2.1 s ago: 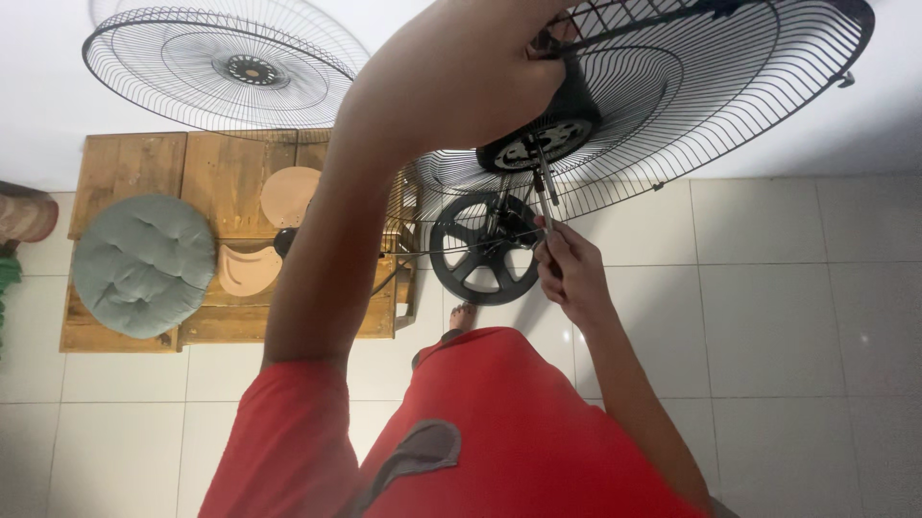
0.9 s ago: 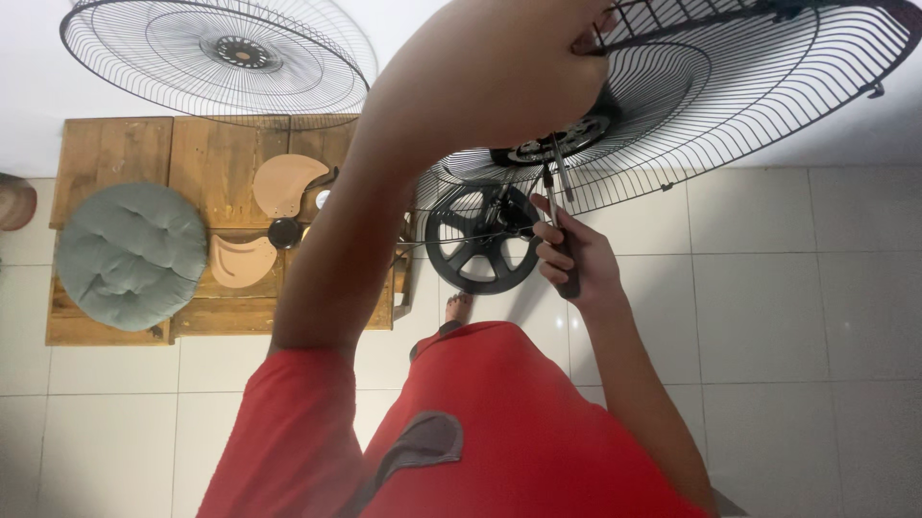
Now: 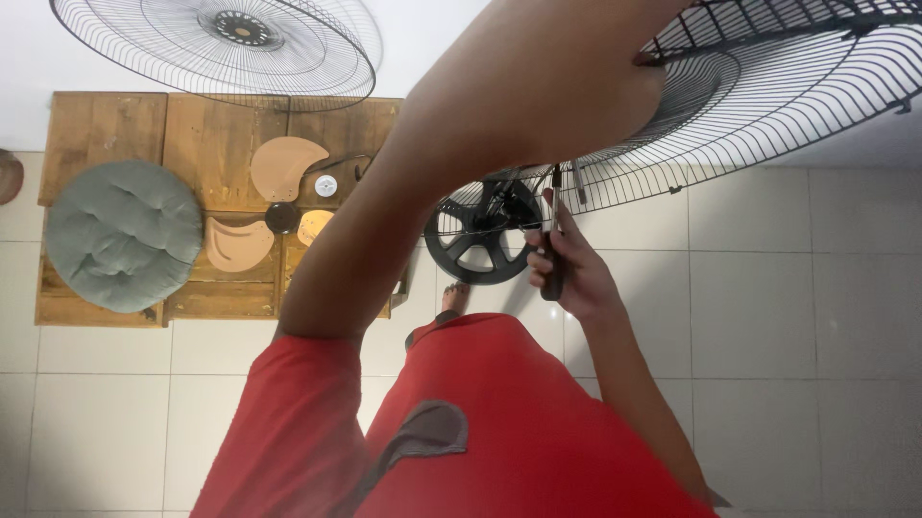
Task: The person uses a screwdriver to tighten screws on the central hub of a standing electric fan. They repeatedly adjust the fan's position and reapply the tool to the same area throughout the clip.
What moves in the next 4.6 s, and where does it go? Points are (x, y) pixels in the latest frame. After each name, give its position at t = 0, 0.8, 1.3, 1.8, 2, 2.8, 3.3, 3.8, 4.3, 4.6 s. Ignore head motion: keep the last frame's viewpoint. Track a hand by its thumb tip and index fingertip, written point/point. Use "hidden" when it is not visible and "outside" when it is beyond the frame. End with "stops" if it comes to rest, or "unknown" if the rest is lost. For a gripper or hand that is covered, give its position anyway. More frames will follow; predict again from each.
black-handled screwdriver: (553, 233) (573, 215) (583, 223) (573, 218) (579, 221) (579, 217) (569, 216) (563, 212) (575, 215) (569, 218)
left hand: (629, 67)/(679, 12) (636, 72)/(663, 31) (624, 56)/(614, 59) (617, 53)/(623, 41) (615, 53)/(624, 41) (612, 47)/(588, 72) (599, 38)/(575, 59) (592, 36)/(576, 51) (602, 28)/(579, 53) (599, 44)/(574, 71)
right hand: (557, 233)/(547, 195) (563, 238)/(561, 217) (595, 216)/(569, 199) (574, 221)/(576, 199) (597, 219)/(567, 202) (594, 219)/(576, 197) (568, 221)/(572, 199) (559, 232)/(570, 193) (590, 220)/(562, 198) (558, 227)/(590, 194)

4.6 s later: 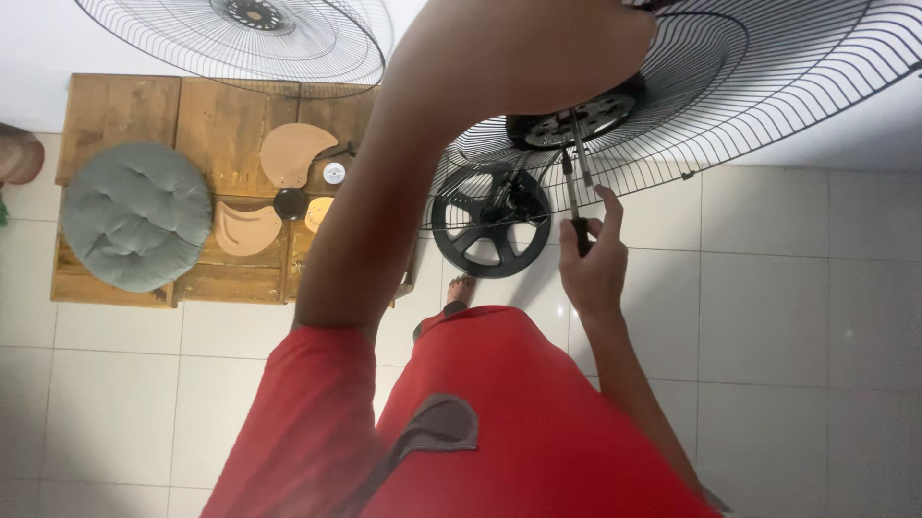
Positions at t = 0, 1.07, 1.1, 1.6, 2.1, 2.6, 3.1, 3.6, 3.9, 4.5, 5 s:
left hand: (607, 25)/(581, 55) (612, 14)/(588, 34) (613, 14)/(587, 34) unknown
right hand: (564, 218)/(596, 184) (577, 218)/(575, 199) (580, 219)/(571, 201) (561, 217)/(580, 187) (593, 202)/(561, 195) (588, 202)/(589, 185) (576, 214)/(565, 200) (595, 219)/(579, 202) (579, 221)/(592, 198) (601, 211)/(576, 191) (572, 221)/(568, 203)

